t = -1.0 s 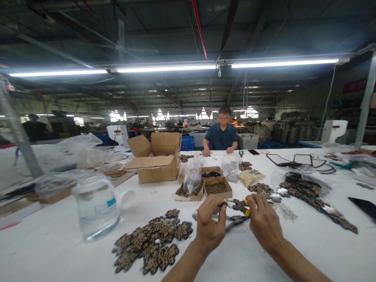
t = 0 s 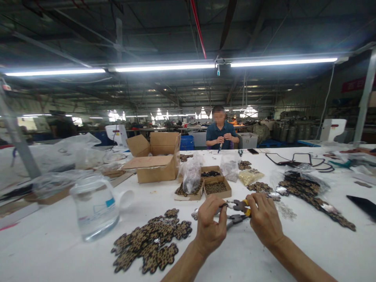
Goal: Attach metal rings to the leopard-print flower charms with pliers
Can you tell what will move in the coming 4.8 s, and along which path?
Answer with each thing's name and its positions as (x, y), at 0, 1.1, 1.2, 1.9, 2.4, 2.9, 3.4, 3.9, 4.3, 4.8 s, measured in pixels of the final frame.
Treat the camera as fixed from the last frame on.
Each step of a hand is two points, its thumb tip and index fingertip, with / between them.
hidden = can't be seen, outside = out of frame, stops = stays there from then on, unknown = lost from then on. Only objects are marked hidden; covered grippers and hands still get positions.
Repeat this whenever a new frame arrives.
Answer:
yellow and black pliers: (245, 208) (244, 207) (245, 206) (258, 198) (253, 206) (253, 207) (254, 207) (252, 210) stops
leopard-print flower charm: (223, 204) (223, 203) (223, 202) (232, 210) (239, 215) (239, 217) (240, 217) (240, 218) (241, 219) (238, 218)
left hand: (225, 210)/(228, 208) (225, 210)/(228, 207) (224, 210)/(228, 207) (231, 215)/(236, 209) (238, 220)/(243, 216) (240, 222)/(244, 220) (239, 222)/(241, 222) (242, 226)/(244, 226) (243, 225)/(246, 225) (239, 221)/(241, 222)
right hand: (251, 204)/(247, 199) (254, 208)/(243, 197) (255, 210)/(243, 194) (250, 198)/(248, 201) (243, 209)/(243, 208) (244, 212)/(244, 210) (245, 213)/(245, 211) (246, 219)/(245, 217) (247, 218)/(246, 218) (245, 213)/(245, 218)

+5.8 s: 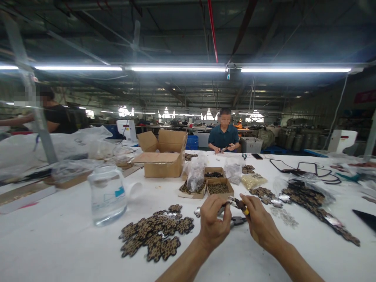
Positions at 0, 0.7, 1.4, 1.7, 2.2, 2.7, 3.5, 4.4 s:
yellow and black pliers: (244, 208) (247, 208) (248, 210) (249, 209) (250, 210) (251, 210) (255, 207) (253, 209)
leopard-print flower charm: (226, 203) (227, 205) (228, 206) (229, 207) (230, 208) (231, 207) (238, 215) (236, 225)
left hand: (228, 208)/(231, 206) (230, 209)/(233, 208) (232, 211)/(233, 212) (233, 212)/(234, 212) (233, 212)/(235, 213) (234, 212)/(236, 213) (240, 209)/(239, 209) (244, 222)/(242, 220)
right hand: (252, 215)/(241, 195) (254, 213)/(243, 194) (255, 211)/(244, 199) (255, 209)/(246, 197) (252, 208)/(247, 203) (254, 208)/(247, 200) (248, 207)/(244, 202) (247, 220)/(245, 210)

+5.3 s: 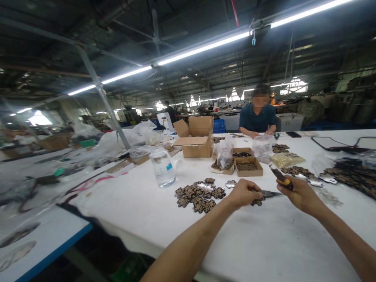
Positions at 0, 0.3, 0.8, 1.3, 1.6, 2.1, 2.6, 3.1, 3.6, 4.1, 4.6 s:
yellow and black pliers: (286, 183) (279, 184) (271, 197) (267, 208) (266, 211) (266, 214) (266, 215) (268, 216) stops
leopard-print flower charm: (257, 198) (210, 182) hidden hidden hidden hidden hidden hidden hidden hidden hidden
leopard-print flower charm: (231, 184) (231, 184) (230, 181) (225, 175) (223, 173) (223, 174) (223, 175) (217, 175) (210, 178) (208, 181) hidden
left hand: (262, 196)/(261, 195) (215, 186)/(217, 184) (233, 186)/(229, 180) (231, 181)/(229, 177) (230, 178)/(230, 172) (226, 168)/(228, 171) (226, 169)/(227, 169) (220, 172)/(219, 169) (214, 173)/(213, 171) (212, 177)/(214, 176) (217, 192)/(217, 185)
right hand: (279, 187)/(279, 185) (280, 190)/(280, 189) (280, 203)/(275, 198) (281, 212)/(266, 202) (282, 215)/(264, 204) (281, 218)/(264, 207) (280, 218)/(266, 209) (280, 217)/(268, 212) stops

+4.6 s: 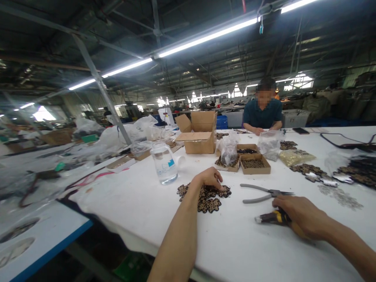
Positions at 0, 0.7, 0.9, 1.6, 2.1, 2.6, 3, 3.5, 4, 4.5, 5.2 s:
yellow and black pliers: (278, 217) (278, 217) (279, 219) (276, 219) (277, 203) stops
left hand: (222, 189)/(222, 182) (215, 190)/(217, 184) (215, 187)/(216, 181) (211, 186)/(213, 181) (229, 161)/(226, 158) (237, 164)/(235, 161) (239, 165)/(236, 162) (242, 169)/(239, 168) (243, 171)/(241, 170) stops
right hand: (293, 218)/(277, 212) (296, 219)/(276, 209) (297, 220)/(276, 209) (298, 221)/(276, 209) (294, 185)/(287, 173) outside outside outside outside outside outside

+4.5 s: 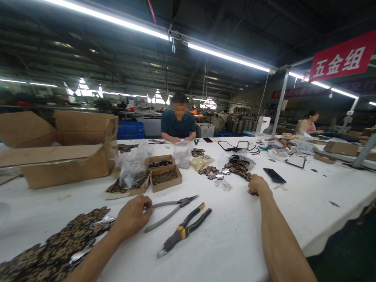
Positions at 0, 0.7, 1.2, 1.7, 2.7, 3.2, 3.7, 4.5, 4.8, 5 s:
leopard-print flower charm: (253, 191) (253, 192) (187, 204) (167, 216) (168, 209) (162, 219) (167, 213) stops
small metal ring: hidden hidden hidden hidden hidden hidden (222, 185) (213, 186) (214, 184) (216, 188)
left hand: (151, 207)/(150, 207) (153, 205)/(151, 204) (182, 211)/(180, 212) (179, 210)/(177, 213) (176, 203)/(174, 203) (177, 211)/(175, 208) (178, 208)/(176, 207) (179, 208)/(176, 207) (180, 209)/(177, 206) (180, 213)/(177, 208)
right hand: (251, 192)/(252, 182) (250, 194)/(252, 183) (194, 197)/(191, 198) (179, 218)/(178, 215) (233, 195)/(234, 193) (231, 198)/(233, 198) (222, 190)/(223, 189) (216, 189)/(213, 186) (217, 186)/(215, 184) (218, 191)/(215, 190)

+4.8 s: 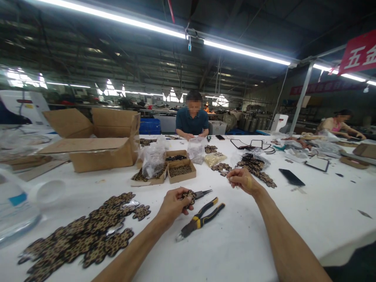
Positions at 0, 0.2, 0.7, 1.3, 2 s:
small metal ring: (228, 177) (230, 181) (229, 187) (229, 187) (229, 184)
right hand: (232, 179)/(229, 178) (232, 184)/(229, 183) (232, 190)/(230, 189) (232, 190)/(230, 188) (230, 186)/(229, 185)

